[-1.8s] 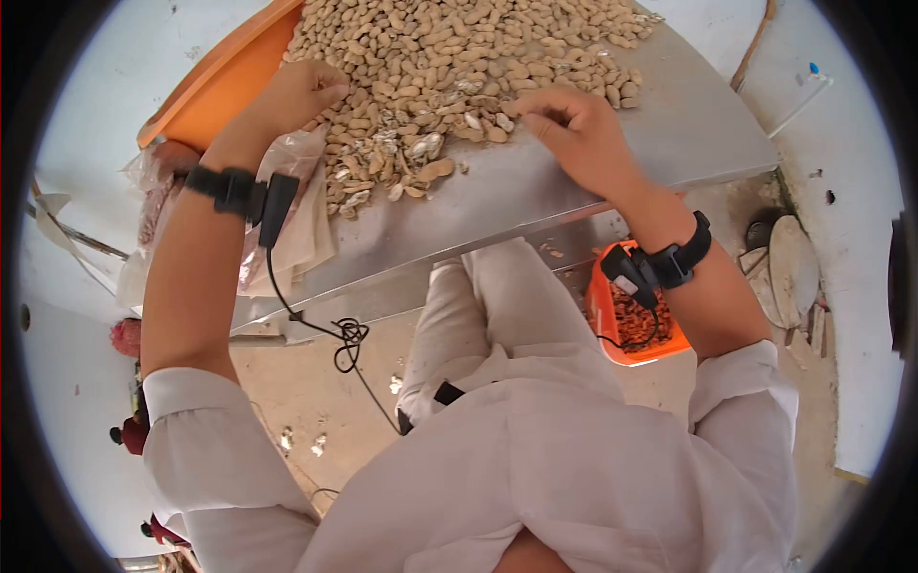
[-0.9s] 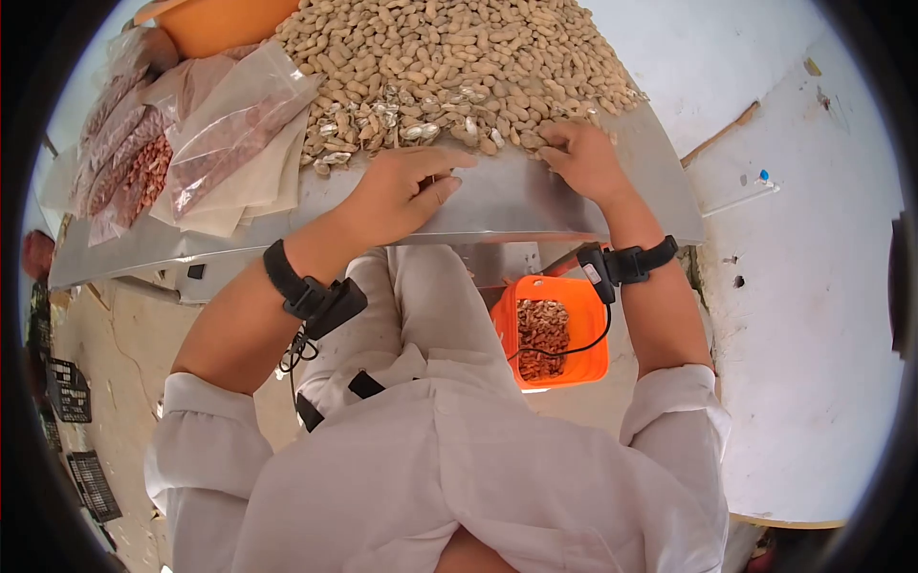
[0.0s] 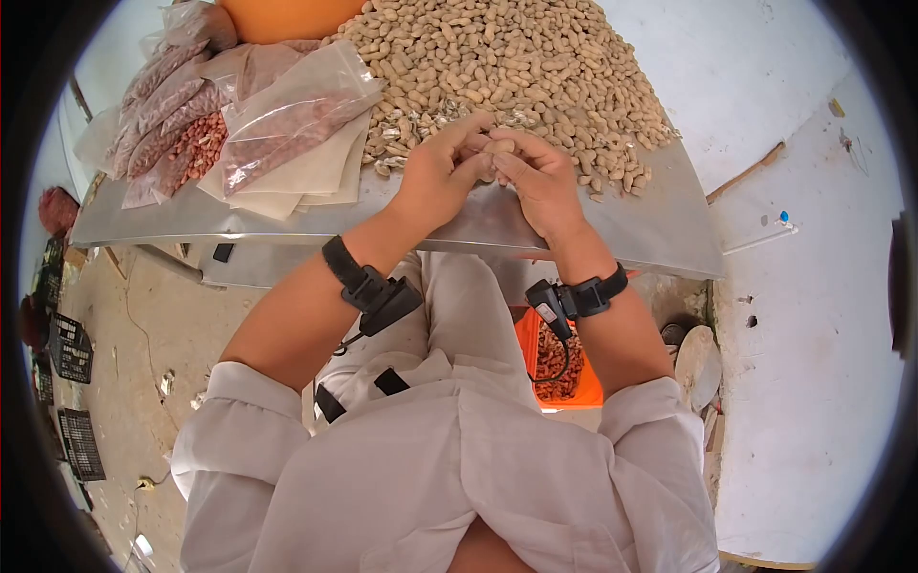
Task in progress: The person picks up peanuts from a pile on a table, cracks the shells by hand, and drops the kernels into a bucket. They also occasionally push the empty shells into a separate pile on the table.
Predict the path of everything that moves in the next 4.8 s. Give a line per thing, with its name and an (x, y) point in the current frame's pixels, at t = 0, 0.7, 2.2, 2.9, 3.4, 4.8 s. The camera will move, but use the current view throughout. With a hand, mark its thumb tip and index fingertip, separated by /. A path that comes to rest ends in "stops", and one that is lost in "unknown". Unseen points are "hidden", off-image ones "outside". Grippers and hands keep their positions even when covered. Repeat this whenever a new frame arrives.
tan peanut pod: (496, 148) (495, 153) (488, 155) (457, 124) hidden hidden
left hand: (486, 160)/(488, 125) (517, 155)/(514, 136) (489, 136)/(497, 148) (444, 116)/(458, 126) (443, 112)/(459, 101) (509, 139)/(518, 153)
right hand: (501, 153)/(492, 141) (497, 156)/(492, 150) (497, 149)/(490, 134) (467, 125)/(459, 110) (533, 128)/(526, 112) (559, 141)/(549, 131)

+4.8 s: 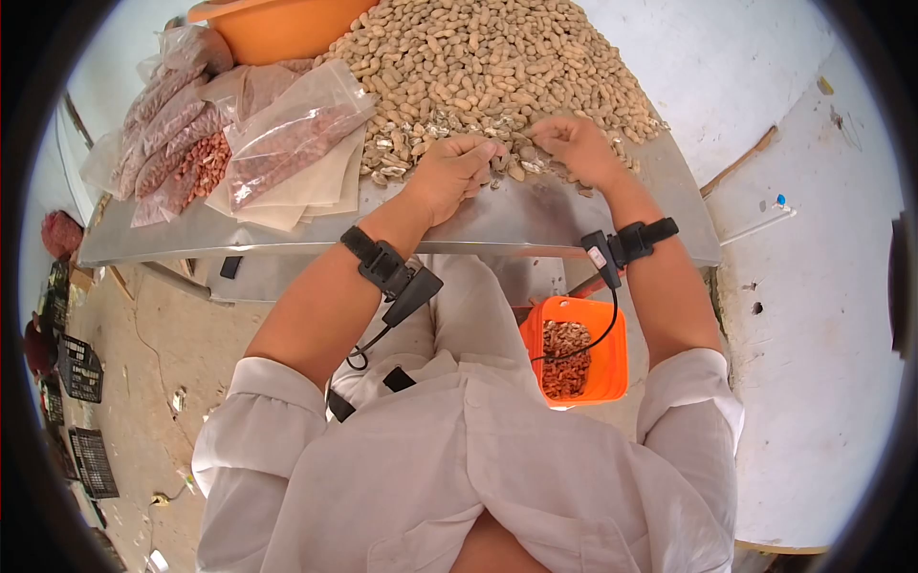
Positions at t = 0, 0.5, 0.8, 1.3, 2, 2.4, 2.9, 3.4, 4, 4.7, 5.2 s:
tan peanut pod: hidden hidden hidden (512, 126) (483, 137) (481, 139) (482, 146) (478, 136) (456, 132) hidden hidden
left hand: (494, 143)/(504, 156) (493, 145)/(505, 156) (492, 144)/(505, 155) (490, 141)/(496, 133) (479, 137)/(486, 130) (477, 135)/(482, 132) (482, 138)/(487, 139) (473, 133)/(483, 134) (444, 128)/(450, 136) (469, 130)/(474, 126) (477, 135)/(483, 131)
right hand: (544, 142)/(534, 132) (530, 145)/(518, 132) (526, 143)/(524, 138) (515, 136)/(512, 122) (485, 146)/(485, 135) (481, 150)/(480, 145) (483, 154)/(486, 151) (492, 138)/(484, 148) (473, 140)/(465, 126) (495, 146)/(488, 130) (490, 145)/(487, 127)

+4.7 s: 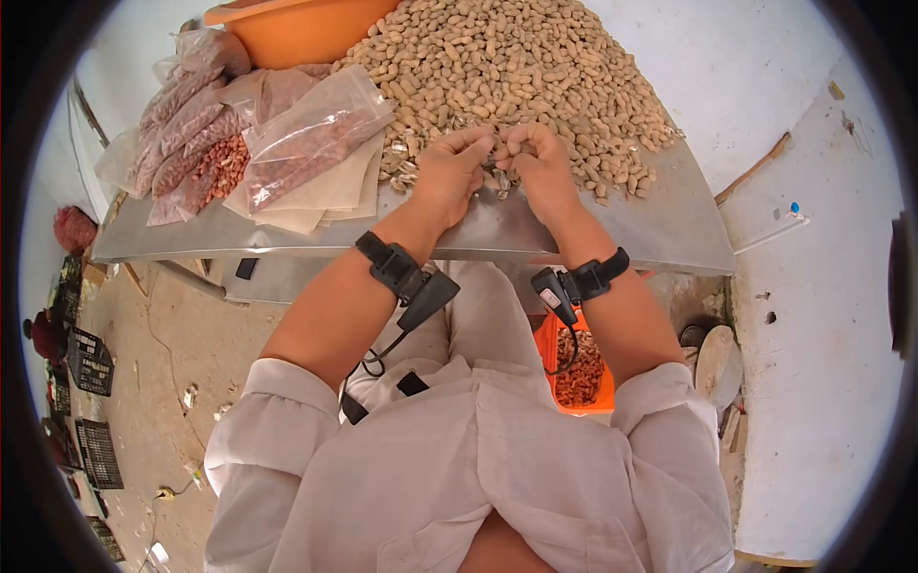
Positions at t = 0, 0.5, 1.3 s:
left hand: (487, 138)/(492, 134) (495, 143)/(501, 139) (499, 166)/(514, 162)

